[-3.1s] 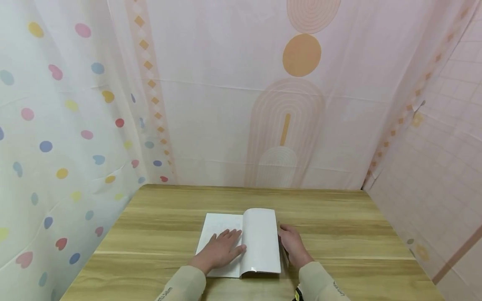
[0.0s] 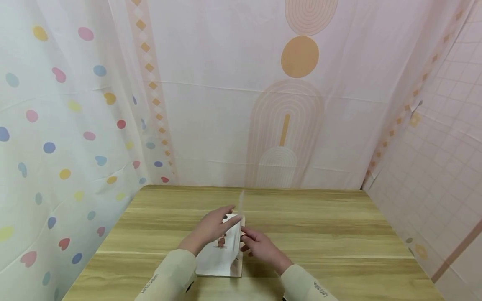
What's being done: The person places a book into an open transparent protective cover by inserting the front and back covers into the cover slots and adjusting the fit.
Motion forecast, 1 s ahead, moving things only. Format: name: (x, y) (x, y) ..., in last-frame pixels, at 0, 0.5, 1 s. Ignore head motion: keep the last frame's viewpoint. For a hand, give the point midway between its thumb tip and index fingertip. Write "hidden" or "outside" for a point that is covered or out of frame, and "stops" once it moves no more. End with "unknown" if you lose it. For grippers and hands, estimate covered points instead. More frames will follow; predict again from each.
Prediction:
left hand: (228, 211) (218, 210) (205, 216)
right hand: (229, 231) (222, 245) (221, 257)

